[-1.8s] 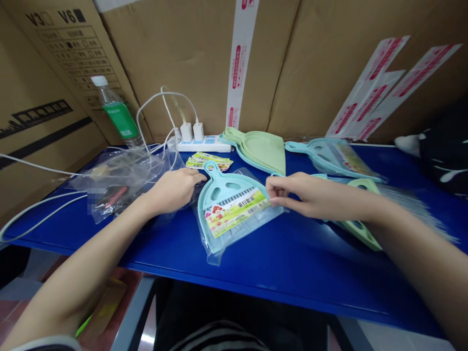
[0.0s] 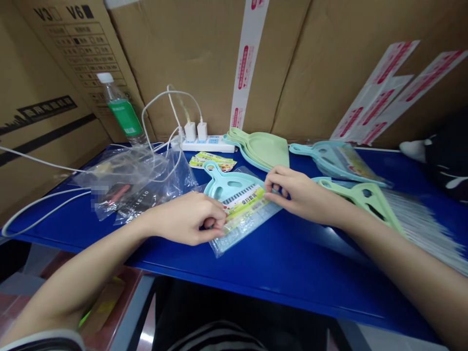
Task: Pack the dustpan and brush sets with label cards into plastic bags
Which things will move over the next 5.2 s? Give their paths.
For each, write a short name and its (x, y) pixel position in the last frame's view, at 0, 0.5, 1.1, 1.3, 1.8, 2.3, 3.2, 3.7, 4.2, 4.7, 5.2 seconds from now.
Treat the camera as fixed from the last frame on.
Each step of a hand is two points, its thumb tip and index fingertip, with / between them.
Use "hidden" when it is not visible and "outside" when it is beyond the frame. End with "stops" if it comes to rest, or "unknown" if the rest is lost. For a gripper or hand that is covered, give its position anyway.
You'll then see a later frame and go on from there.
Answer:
left hand: (223, 233)/(209, 239) (208, 226)/(204, 228) (204, 223)/(202, 227) (205, 221)/(204, 226) (208, 215)/(204, 221) (209, 214)/(219, 221) (229, 224)/(246, 220) (230, 225)/(241, 221) (222, 222)/(228, 222) (212, 219)/(205, 225) (212, 215)/(205, 222)
right hand: (264, 192)/(269, 196) (266, 201)/(279, 203) (272, 218)/(290, 218) (273, 215)/(291, 214) (273, 215)/(287, 214) (283, 215)/(284, 213) (271, 212)/(262, 219) (270, 220)/(260, 227) (287, 215)/(265, 224) (303, 212)/(281, 221) (279, 200)/(286, 215)

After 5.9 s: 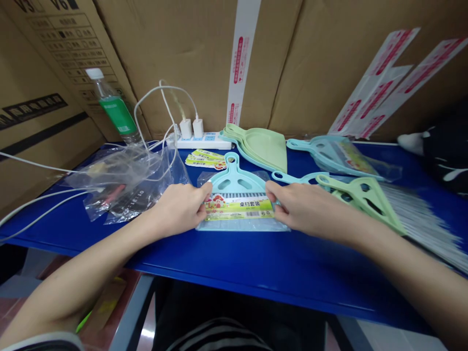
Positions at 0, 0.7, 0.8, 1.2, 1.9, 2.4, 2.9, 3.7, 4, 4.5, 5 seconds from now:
left hand: (197, 204)/(200, 200) (218, 212)/(225, 216) (219, 213)/(228, 218) (215, 215)/(228, 221) (213, 211)/(218, 219) (200, 209)/(207, 221) (197, 208)/(204, 221) (197, 206)/(200, 220) (199, 204)/(202, 218) (206, 209)/(205, 221) (209, 208)/(204, 221)
right hand: (279, 204)/(273, 206) (259, 211)/(241, 215) (258, 213)/(238, 218) (260, 213)/(242, 218) (268, 211)/(248, 220) (272, 210)/(252, 216) (284, 208)/(262, 216) (293, 203)/(275, 215) (293, 201)/(276, 214) (273, 203)/(283, 214) (277, 205)/(273, 207)

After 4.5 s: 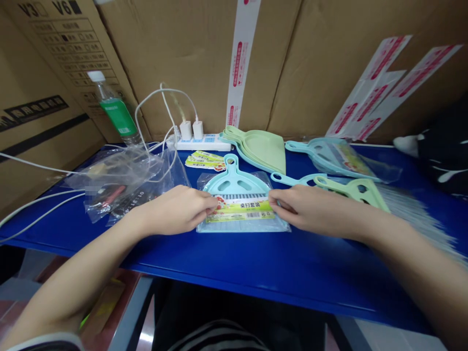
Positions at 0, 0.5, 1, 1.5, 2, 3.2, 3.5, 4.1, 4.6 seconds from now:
right hand: (272, 204)/(282, 215) (276, 206)/(272, 208) (278, 205)/(271, 207) (275, 204)/(272, 208) (272, 201)/(272, 208) (268, 197)/(270, 207) (269, 197)/(270, 207) (267, 197)/(270, 207) (272, 198)/(275, 209)

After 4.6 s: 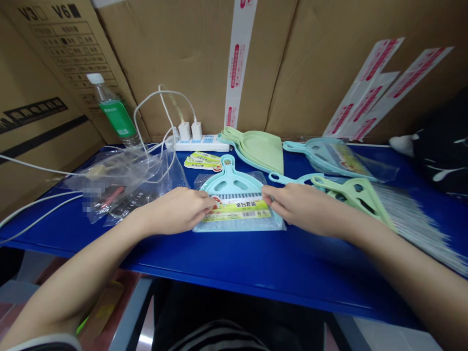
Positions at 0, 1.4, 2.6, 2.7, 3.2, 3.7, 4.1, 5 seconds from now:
right hand: (269, 198)/(272, 209) (278, 192)/(271, 200) (274, 207)/(264, 205) (275, 208)/(264, 204) (275, 205)/(267, 205) (271, 204)/(268, 200) (253, 200)/(255, 178) (253, 198)/(239, 173)

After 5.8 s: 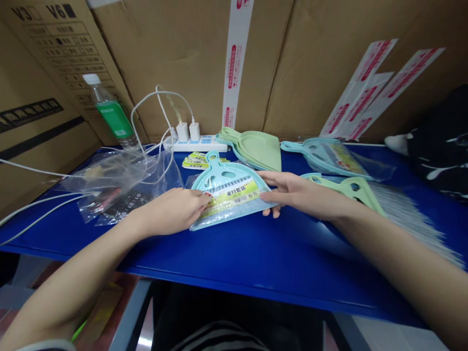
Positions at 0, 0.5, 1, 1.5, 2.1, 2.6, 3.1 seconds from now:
right hand: (253, 196)/(235, 176) (252, 192)/(235, 173) (249, 193)/(236, 170) (243, 195)/(233, 175) (245, 189)/(235, 173) (248, 190)/(237, 171) (255, 170)/(247, 170)

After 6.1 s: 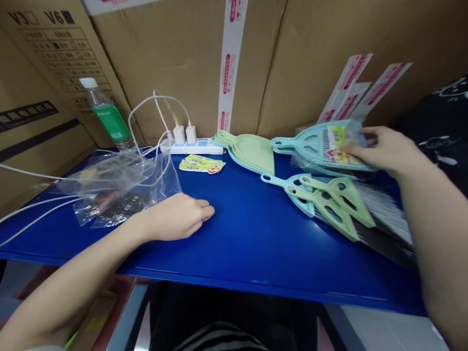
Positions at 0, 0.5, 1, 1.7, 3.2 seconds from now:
green hand brush with gray bristles: (349, 196) (349, 196) (349, 196) (349, 196) (323, 172)
left hand: (195, 218)/(198, 227) (195, 219)/(197, 227) (195, 218)/(198, 227) (196, 217)/(197, 226) (258, 176)/(260, 168)

